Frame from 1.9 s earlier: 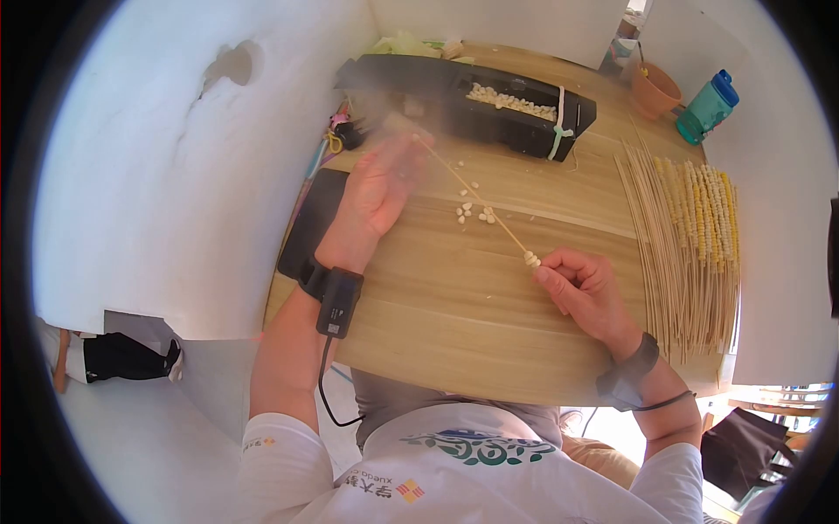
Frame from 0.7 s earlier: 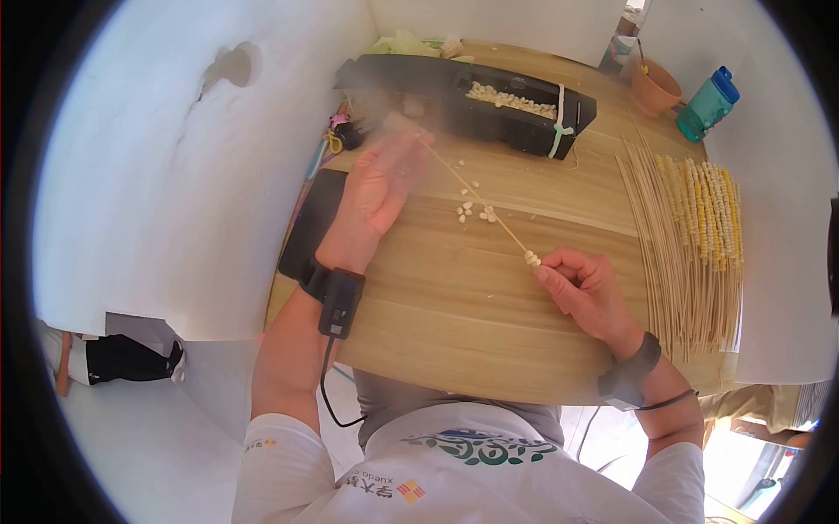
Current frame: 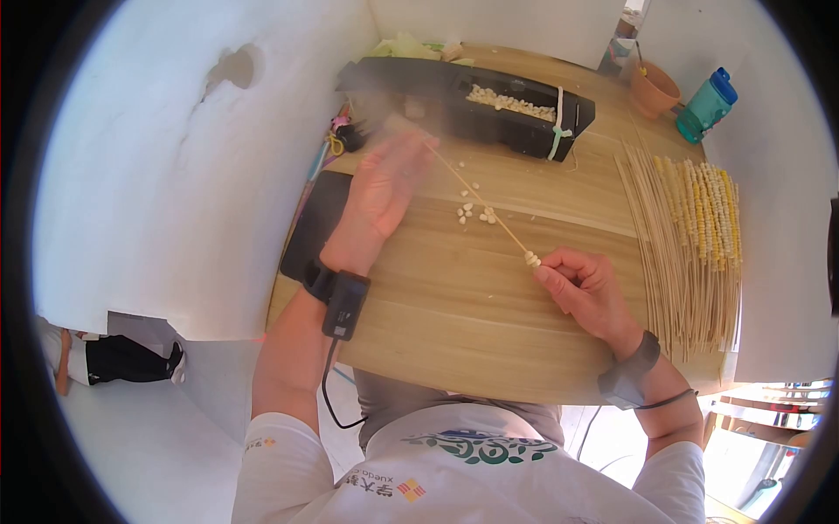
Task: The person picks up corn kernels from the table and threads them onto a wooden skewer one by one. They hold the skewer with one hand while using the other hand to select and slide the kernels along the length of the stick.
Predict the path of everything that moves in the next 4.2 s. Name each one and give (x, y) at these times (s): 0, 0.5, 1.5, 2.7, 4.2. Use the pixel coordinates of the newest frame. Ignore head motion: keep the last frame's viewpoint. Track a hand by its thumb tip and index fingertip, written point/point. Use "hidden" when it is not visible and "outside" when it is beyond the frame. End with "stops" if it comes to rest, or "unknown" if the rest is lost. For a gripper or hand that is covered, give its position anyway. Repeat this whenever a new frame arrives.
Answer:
wooden skewer with corn kernels: (482, 204) (482, 203) (495, 186) (516, 185) (485, 203)
left hand: (410, 139)/(419, 133) (410, 139)/(422, 137) (520, 227)/(527, 224) (484, 217)/(489, 204) (417, 152)/(424, 155)
right hand: (541, 272)/(541, 283) (541, 272)/(541, 283) (550, 267)/(545, 276) (556, 256)/(553, 267) (543, 270)/(546, 280)

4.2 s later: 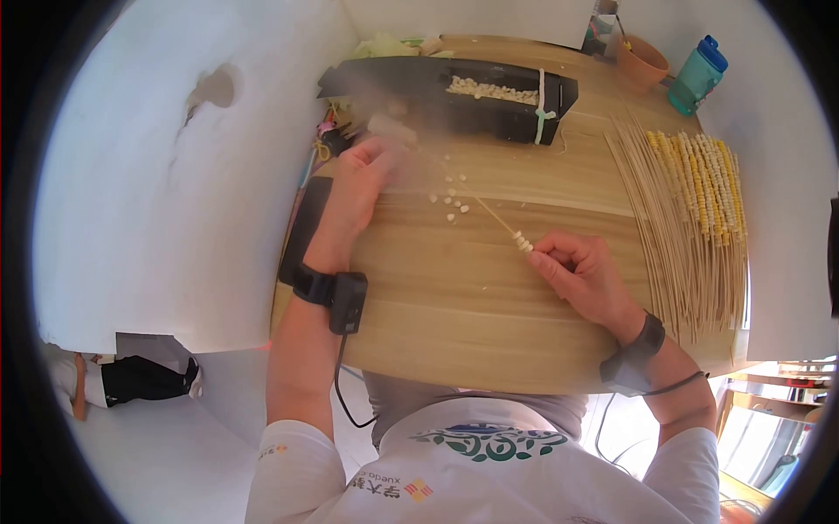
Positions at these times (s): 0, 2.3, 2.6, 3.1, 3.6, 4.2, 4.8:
left hand: (399, 150)/(406, 152) (402, 148)/(407, 135) (402, 148)/(407, 135) (401, 148)/(404, 138) (404, 150)/(407, 139) (395, 139)/(401, 133) (391, 142)/(401, 142)

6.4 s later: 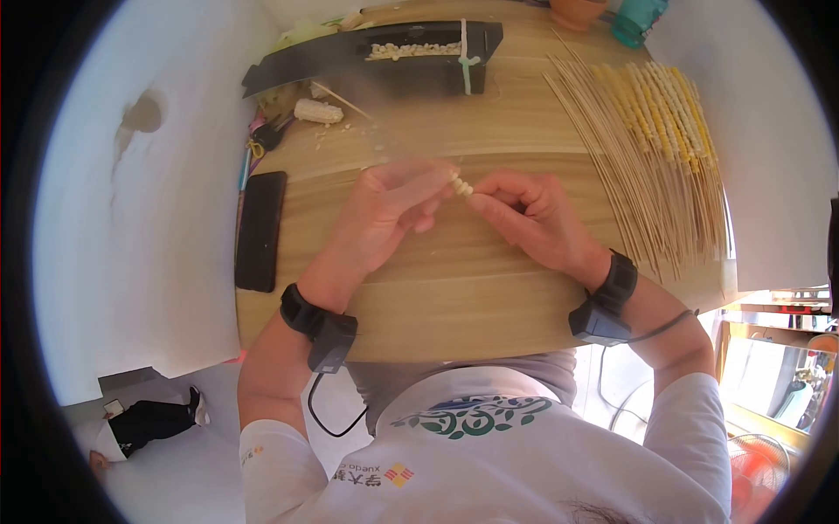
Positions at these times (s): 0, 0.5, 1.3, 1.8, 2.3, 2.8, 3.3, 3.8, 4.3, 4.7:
wooden skewer with corn kernels: (393, 136) (393, 131) (415, 135) (408, 138) (394, 154) stops
left hand: (441, 171)/(453, 175) (439, 174)/(453, 175) (393, 179)/(390, 171) (343, 130)/(346, 126) (312, 123)/(315, 111) stops

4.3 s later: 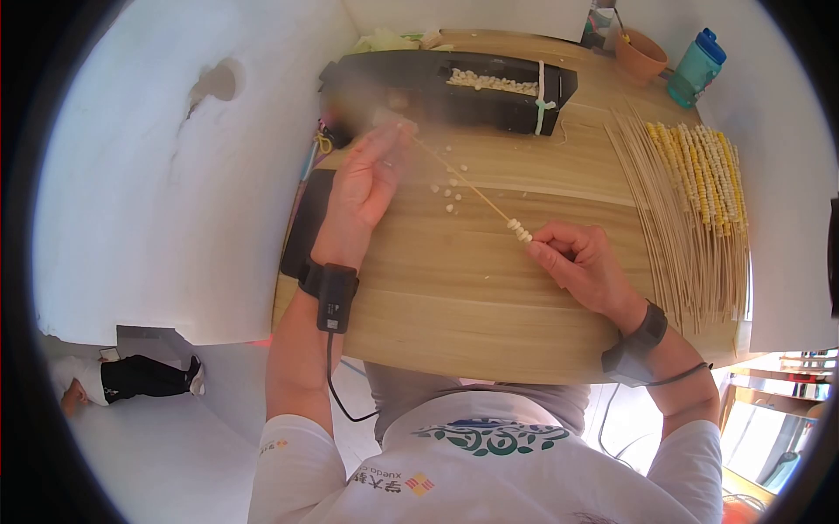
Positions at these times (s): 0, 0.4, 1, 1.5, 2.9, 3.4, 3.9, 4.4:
wooden skewer with corn kernels: (469, 183) (470, 183) (472, 181) (472, 182) (478, 168) (485, 159) (482, 163) (484, 169)
pale corn kernel: (403, 125) (403, 124) hidden hidden (516, 206) (520, 198) hidden hidden
left hand: (386, 131)/(394, 121) (387, 131)/(394, 120) (389, 128)/(398, 121) (387, 127)/(399, 125) (503, 204)/(513, 202) (462, 185)/(461, 182) (450, 192)/(446, 191) (450, 195)/(450, 188)
right hand: (533, 249)/(539, 259) (535, 249)/(540, 261) (536, 245)/(540, 257) (539, 244)/(540, 257) (540, 239)/(539, 247) (541, 229)/(540, 237) (542, 232)/(542, 241) (541, 234)/(542, 245)

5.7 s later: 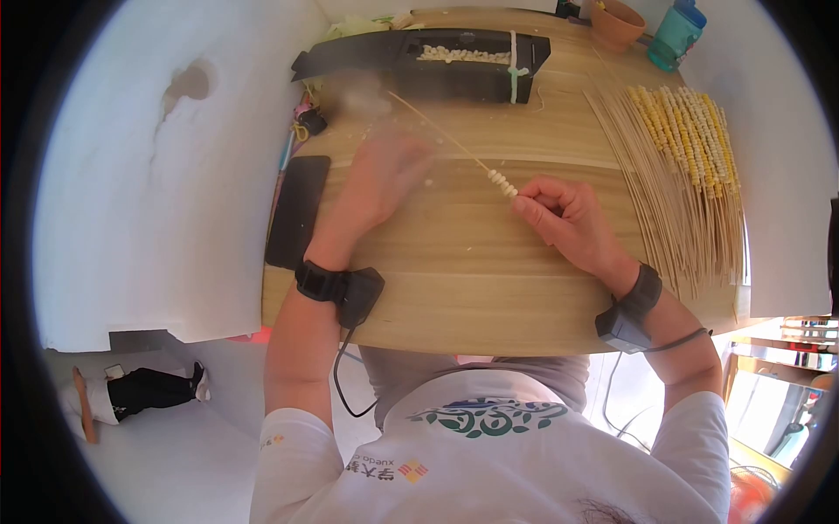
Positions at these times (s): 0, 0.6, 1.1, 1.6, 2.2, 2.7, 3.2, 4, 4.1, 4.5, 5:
wooden skewer with corn kernels: (455, 141) (451, 145) (443, 155) (446, 155) (445, 157) (445, 157) (455, 151) (458, 132) (460, 134) (460, 139) (451, 143)
pale corn kernel: hidden hidden (372, 108) (372, 106) hidden hidden hidden (493, 164) (493, 165) hidden hidden
left hand: (425, 163)/(424, 153) (389, 118)/(398, 116) (366, 111)/(373, 100) (367, 110)/(371, 100) (369, 118)/(373, 104) (372, 120)/(375, 105) (408, 135)/(413, 117) (415, 143)/(419, 129) (396, 138)/(397, 129) (401, 170)/(403, 165) (384, 125)/(389, 124)

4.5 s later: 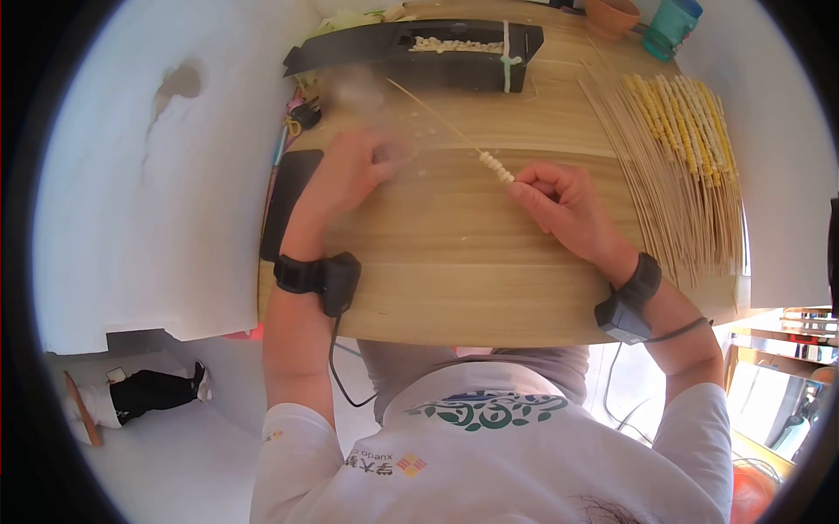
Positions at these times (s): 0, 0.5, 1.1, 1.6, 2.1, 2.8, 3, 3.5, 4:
wooden skewer with corn kernels: (452, 128) (443, 133) (435, 146) (436, 147) (435, 146) (442, 147) (435, 143) stops
left hand: (395, 161)/(396, 157) (376, 116)/(381, 115) (351, 103)/(357, 98) (347, 100)/(354, 97) (346, 100)/(355, 96) (350, 105)/(357, 98) (350, 103)/(356, 95) (350, 101)/(359, 97) (352, 100)/(364, 99)
right hand: (516, 188)/(519, 202) (513, 195)/(519, 208) (508, 204)/(514, 216) stops

